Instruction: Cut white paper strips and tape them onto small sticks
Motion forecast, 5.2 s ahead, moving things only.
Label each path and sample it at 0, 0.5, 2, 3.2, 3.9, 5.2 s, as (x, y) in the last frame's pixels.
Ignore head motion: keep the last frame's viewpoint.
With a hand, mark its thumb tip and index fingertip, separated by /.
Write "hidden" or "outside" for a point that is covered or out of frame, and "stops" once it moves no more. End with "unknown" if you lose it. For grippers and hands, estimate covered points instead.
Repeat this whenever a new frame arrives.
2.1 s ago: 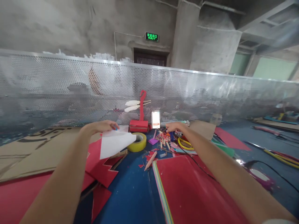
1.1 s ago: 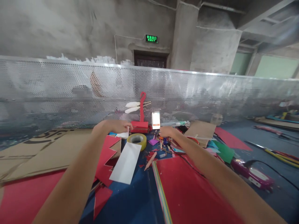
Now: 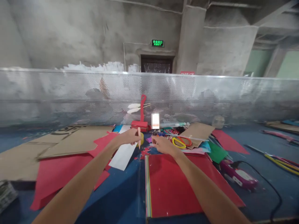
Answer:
pink pen-shaped craft knife: (139, 138) (131, 137) (138, 142) (140, 146) (141, 146) (141, 142)
left hand: (142, 139)/(139, 142) (135, 138)/(134, 140) (138, 143)/(137, 145) (139, 149)/(139, 147) (140, 147)/(143, 148) (139, 143)/(140, 145)
right hand: (153, 145)/(153, 143) (150, 143)/(149, 143) (148, 142)/(145, 143) (144, 151)/(143, 153) (140, 148)/(142, 150) (140, 144)/(141, 147)

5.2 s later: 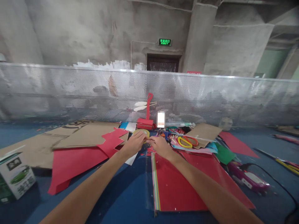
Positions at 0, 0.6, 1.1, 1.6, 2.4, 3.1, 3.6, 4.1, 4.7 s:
folded white paper sheet: (132, 157) (132, 157) (132, 157) (132, 157) (132, 157) (132, 157) (132, 157) (129, 155) (131, 148)
pink pen-shaped craft knife: (147, 139) (150, 137) (150, 134) (149, 139) (149, 141) (150, 132) (155, 129) (155, 135) (156, 141)
left hand: (146, 140)/(147, 141) (145, 139)/(148, 140) (145, 137)/(145, 137) (147, 141)/(148, 141) (147, 142)/(148, 144) (143, 138)/(144, 140) (153, 152)/(152, 150) (147, 142)/(147, 142) (136, 138)/(135, 135)
right hand: (147, 140)/(148, 144) (151, 133)/(152, 143) (154, 134)/(153, 137) (149, 138)/(149, 144) (149, 139)/(152, 146) (153, 135)/(151, 137) (155, 131)/(158, 137) unknown

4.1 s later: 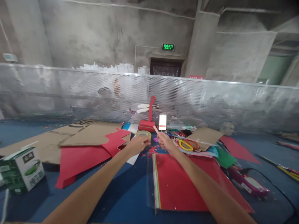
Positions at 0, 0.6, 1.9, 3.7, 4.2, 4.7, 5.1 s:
folded white paper sheet: (134, 153) (134, 148) (152, 142) hidden (141, 134) (148, 137) (150, 138)
pink pen-shaped craft knife: (157, 137) (158, 143) hidden hidden hidden (160, 148) (160, 148)
left hand: (149, 143)/(149, 144) (138, 139)/(137, 136) (147, 132)/(148, 135) unknown

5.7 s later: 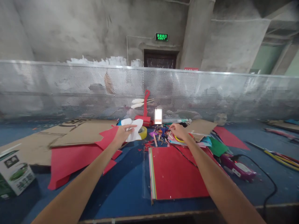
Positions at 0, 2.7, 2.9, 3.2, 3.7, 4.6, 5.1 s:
folded white paper sheet: (132, 129) (132, 126) (127, 121) (119, 118) (123, 118) (124, 117) (126, 118)
yellow and red scissors: (179, 138) (184, 132) (159, 130) (153, 139) (150, 141) stops
left hand: (135, 129)/(136, 126) (136, 127)/(135, 121) (131, 124)/(129, 117) (127, 121)/(121, 113) (131, 122)/(123, 112) (132, 122)/(125, 112) (133, 123)/(126, 112)
right hand: (172, 129)/(170, 129) (178, 137)/(176, 133) (155, 127)/(157, 128) (147, 138)/(150, 140) (145, 139)/(144, 141) (143, 140)/(146, 141) (144, 138)/(144, 140)

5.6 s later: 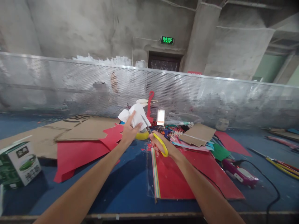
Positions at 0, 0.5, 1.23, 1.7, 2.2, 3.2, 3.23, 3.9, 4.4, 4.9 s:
folded white paper sheet: (135, 117) (138, 117) (141, 119) (145, 120) (149, 121) (152, 125) (152, 125) (135, 133) (133, 133) (124, 134)
yellow and red scissors: (156, 140) (157, 139) (157, 139) (160, 138) (161, 136) (164, 136) (165, 136) (171, 135) (193, 145) (194, 153)
left hand: (142, 123)/(136, 112) (143, 123)/(138, 112) (145, 125)/(141, 114) (149, 127)/(145, 116) (151, 129)/(149, 118) (154, 133)/(153, 121) (154, 133)/(153, 122) (135, 131)/(136, 127) (127, 132)/(130, 124) unknown
right hand: (149, 135)/(151, 139) (150, 135)/(150, 139) (150, 134)/(149, 137) (151, 132)/(151, 137) (153, 131)/(153, 138) (155, 130)/(154, 136) (155, 130)/(154, 136) (160, 131)/(162, 134) (187, 148)/(185, 144) (182, 139)/(184, 137)

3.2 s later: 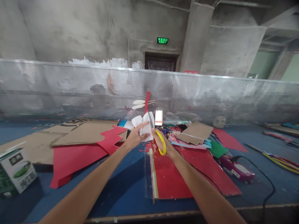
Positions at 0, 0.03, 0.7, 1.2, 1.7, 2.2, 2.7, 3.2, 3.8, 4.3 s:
folded white paper sheet: (143, 126) (143, 126) (129, 134) (128, 135) (119, 136) stops
yellow and red scissors: (158, 137) (158, 137) (165, 135) (189, 144) (190, 152) stops
narrow white paper strip: hidden hidden (144, 137) (144, 137) (144, 137) (145, 134) (148, 137) (151, 133) (152, 134) (152, 136)
left hand: (150, 134)/(150, 122) (150, 134)/(150, 122) (133, 132)/(133, 128) (125, 134)/(127, 126) unknown
right hand: (152, 131)/(151, 137) (152, 131)/(151, 137) (156, 132)/(159, 134) (185, 147)/(183, 143) (179, 139)/(182, 136) (155, 138)/(155, 136) (152, 133)/(151, 135) (152, 135)/(154, 134) (153, 136)/(155, 134) (152, 137)/(154, 136)

